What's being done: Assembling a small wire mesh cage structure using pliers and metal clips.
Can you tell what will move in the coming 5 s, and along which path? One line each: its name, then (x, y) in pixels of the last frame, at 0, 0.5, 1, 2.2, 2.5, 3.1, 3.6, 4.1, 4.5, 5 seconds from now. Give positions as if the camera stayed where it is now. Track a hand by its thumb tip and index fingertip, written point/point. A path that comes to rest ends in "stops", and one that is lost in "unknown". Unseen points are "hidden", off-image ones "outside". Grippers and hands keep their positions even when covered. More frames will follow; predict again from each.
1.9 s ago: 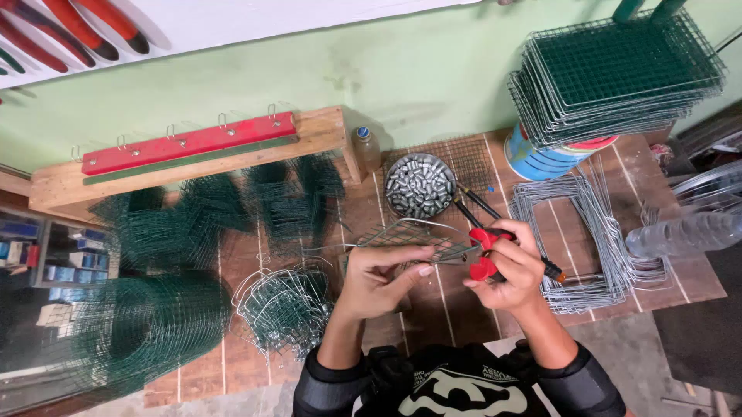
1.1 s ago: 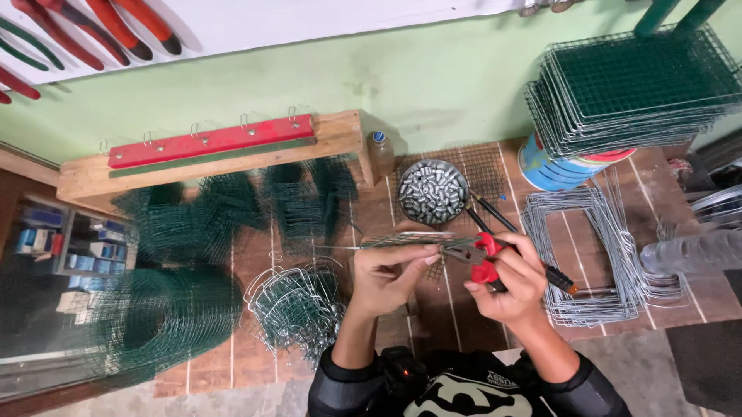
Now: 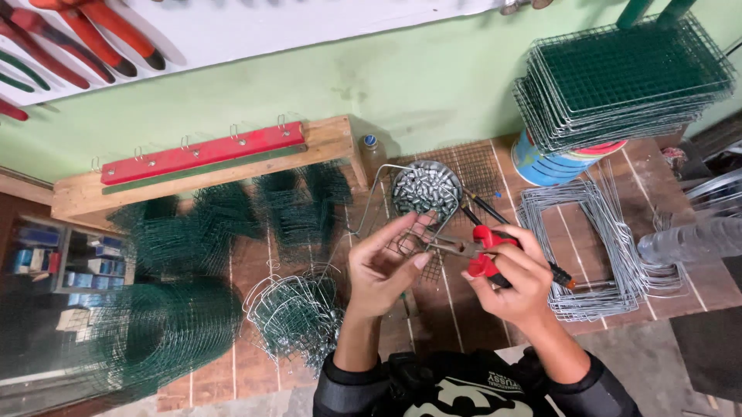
red and black long-nose pliers: (475, 251) (481, 258) (489, 242) (473, 180) (445, 189) (482, 170) (493, 167) (494, 163) (486, 160) (538, 148)
bent wire frame with mesh piece: (401, 208) (419, 216) (402, 213) (412, 208) (400, 197) (408, 203) (405, 203) (421, 207) (418, 204) (461, 177)
left hand: (425, 260)/(414, 217) (428, 274)/(425, 229) (422, 252)/(414, 212) (424, 220)/(428, 191) (415, 216)/(404, 186) (438, 234)/(418, 195) (435, 239)/(410, 197) (448, 243)/(431, 203) (444, 240)/(426, 199) (426, 240)/(426, 214)
right hand: (465, 268)/(483, 259) (467, 285)/(494, 259) (480, 276)/(489, 258) (445, 215)/(466, 238) (429, 225)/(452, 248) (443, 206)/(449, 200) (468, 198)/(483, 218) (458, 197)/(479, 216) (455, 200)/(471, 212) (492, 177)/(512, 194)

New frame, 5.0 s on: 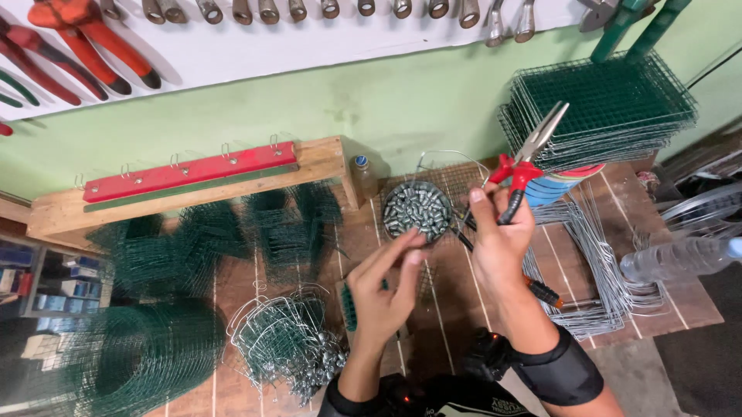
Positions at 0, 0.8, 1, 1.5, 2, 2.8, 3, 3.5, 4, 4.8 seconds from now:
red and black long-nose pliers: (517, 168) (483, 200) (489, 200) (495, 205) (497, 201) (482, 198) (541, 181) (452, 230) (445, 240) (474, 245)
bent wire frame with mesh piece: (446, 195) (435, 199) (432, 198) (441, 204) (440, 204) (420, 216) (404, 197) (382, 186) (375, 198) (392, 249)
left hand: (414, 255)/(414, 229) (386, 235)/(389, 226) (389, 238)/(390, 231) (402, 250)/(405, 242) (407, 256)/(411, 235) (419, 279)/(425, 227) (414, 258)/(406, 211) (411, 242)/(394, 201) (406, 242)/(384, 209) (406, 261)/(404, 240)
right hand: (475, 194)/(495, 210) (450, 236)/(462, 239) (453, 237)/(467, 240) (464, 242)/(497, 254) (469, 239)/(502, 250) (469, 234)/(476, 230) (506, 205)/(514, 207) (434, 255)/(443, 249) (437, 260)/(443, 251) (480, 265)/(482, 250)

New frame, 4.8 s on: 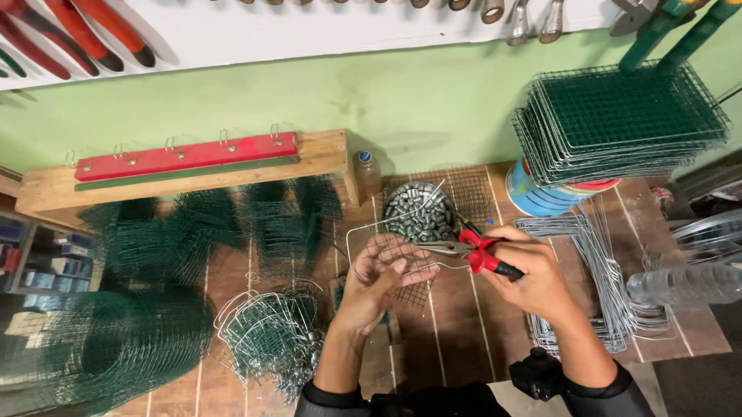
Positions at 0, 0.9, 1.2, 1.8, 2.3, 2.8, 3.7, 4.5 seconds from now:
red and black long-nose pliers: (474, 251) (502, 255) (466, 260) (460, 260) (462, 261) (461, 261) (464, 270) (460, 271)
bent wire frame with mesh piece: (388, 249) (356, 227) (352, 233) (349, 239) (349, 236) (347, 240) (350, 248) (352, 256)
left hand: (402, 263)/(402, 240) (382, 243)/(357, 217) (388, 244)/(361, 229) (383, 249)/(358, 234) (382, 251)/(356, 229) (381, 256)/(354, 228) (386, 262)/(361, 240) (387, 261)/(361, 250)
right hand: (479, 272)/(482, 257) (511, 280)/(511, 271) (470, 285)/(468, 274) (462, 283)/(462, 276) (466, 286)/(461, 273) (462, 291)/(464, 278) (468, 297)/(471, 289) (466, 299)/(469, 291)

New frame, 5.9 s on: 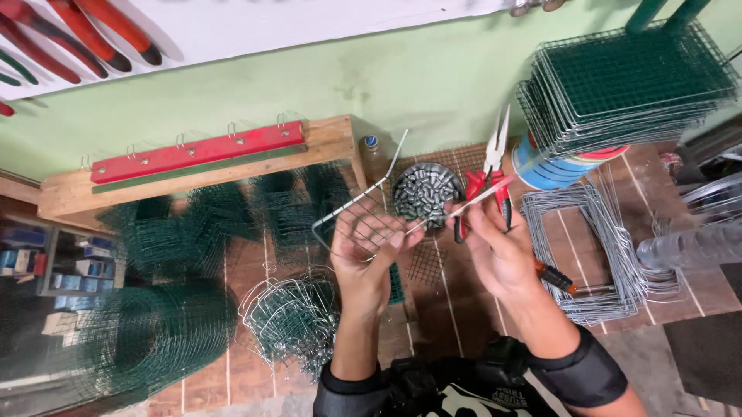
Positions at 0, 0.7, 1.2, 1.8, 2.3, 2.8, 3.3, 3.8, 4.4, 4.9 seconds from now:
red and black long-nose pliers: (488, 180) (473, 188) (477, 198) (466, 237) (466, 241) (473, 247) (479, 253) (480, 254) (474, 256) (463, 254)
bent wire frame with mesh piece: (369, 222) (354, 212) (359, 209) (360, 208) (364, 209) (382, 210) (390, 207) (395, 201) (373, 221) (369, 212)
left hand: (396, 237)/(372, 205) (384, 235)/(350, 204) (391, 238)/(352, 201) (391, 248)/(351, 200) (397, 253)/(358, 201) (403, 257)/(375, 197) (412, 252)/(383, 194) (419, 253)/(384, 194) (413, 247)/(379, 216) (411, 242)/(366, 210)
right hand: (474, 215)/(476, 212) (451, 232)/(482, 240) (458, 242)/(490, 251) (458, 274)/(472, 254) (467, 258)/(480, 248) (469, 254)/(474, 248) (473, 259)/(484, 257) (476, 256)/(484, 257) (472, 257)/(477, 260) (455, 265)/(464, 265)

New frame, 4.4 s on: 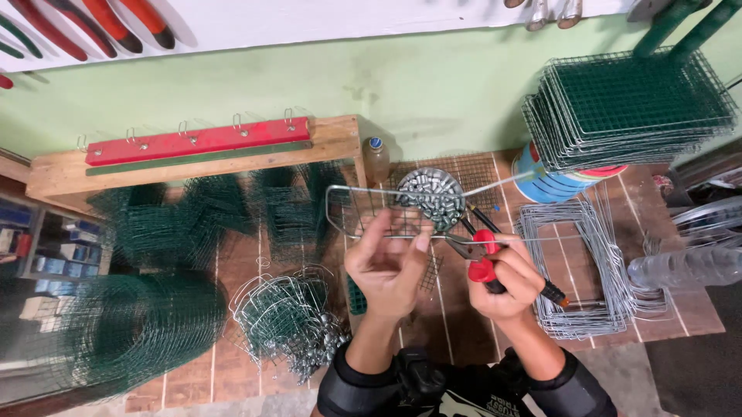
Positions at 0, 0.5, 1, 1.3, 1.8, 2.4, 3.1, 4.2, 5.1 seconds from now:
red and black long-nose pliers: (479, 255) (469, 252) (470, 249) (469, 252) (469, 247) (476, 245) (481, 244) (487, 252) (541, 252)
bent wire frame with mesh piece: (383, 214) (379, 205) (369, 208) (371, 210) (373, 198) (384, 189) (423, 191) (402, 199) (448, 199)
left hand: (421, 242)/(390, 209) (419, 237)/(377, 202) (411, 234)/(369, 204) (414, 235)/(375, 207) (411, 227)/(367, 191) (410, 222)/(373, 183) (422, 223)/(409, 180) (430, 230)/(394, 190) (446, 231)/(451, 205)
right hand: (477, 255)/(482, 259) (461, 263)/(470, 263) (461, 262)/(468, 259) (466, 261)/(470, 262) (465, 264)/(471, 258) (466, 264)/(476, 258) (468, 263)/(487, 260) (475, 270)/(487, 263) (537, 273)/(545, 272)

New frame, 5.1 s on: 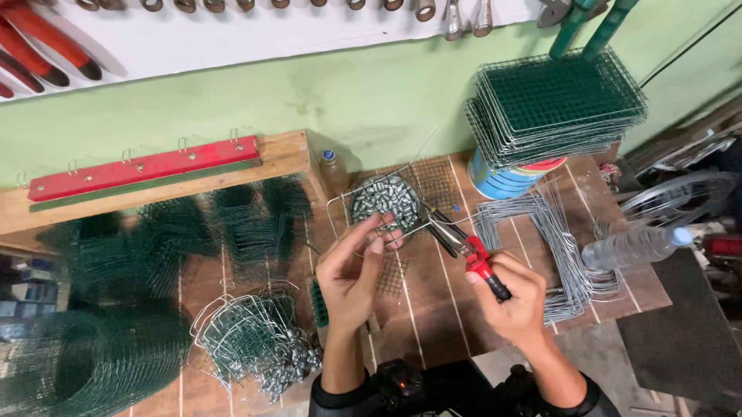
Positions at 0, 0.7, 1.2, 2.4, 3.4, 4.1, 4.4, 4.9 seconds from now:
red and black long-nose pliers: (473, 254) (516, 232) (538, 238) (534, 272) (492, 253) (483, 234) (455, 245) (443, 240)
bent wire frame with mesh piece: (377, 211) (424, 218) (457, 214) (459, 236) (412, 220) (416, 202) (386, 208) (361, 205)
left hand: (378, 242)/(379, 216) (430, 260)/(428, 222) (476, 261)/(454, 215) (477, 281)/(462, 239) (431, 255)/(411, 219) (421, 240)/(416, 203) (394, 247)/(384, 209) (379, 242)/(359, 203)
right hand: (471, 274)/(479, 273) (513, 250)/(525, 248) (547, 261)/(549, 244) (542, 293)/(559, 283) (495, 272)/(505, 261) (488, 253)/(500, 242) (462, 265)/(468, 252) (449, 262)/(451, 252)

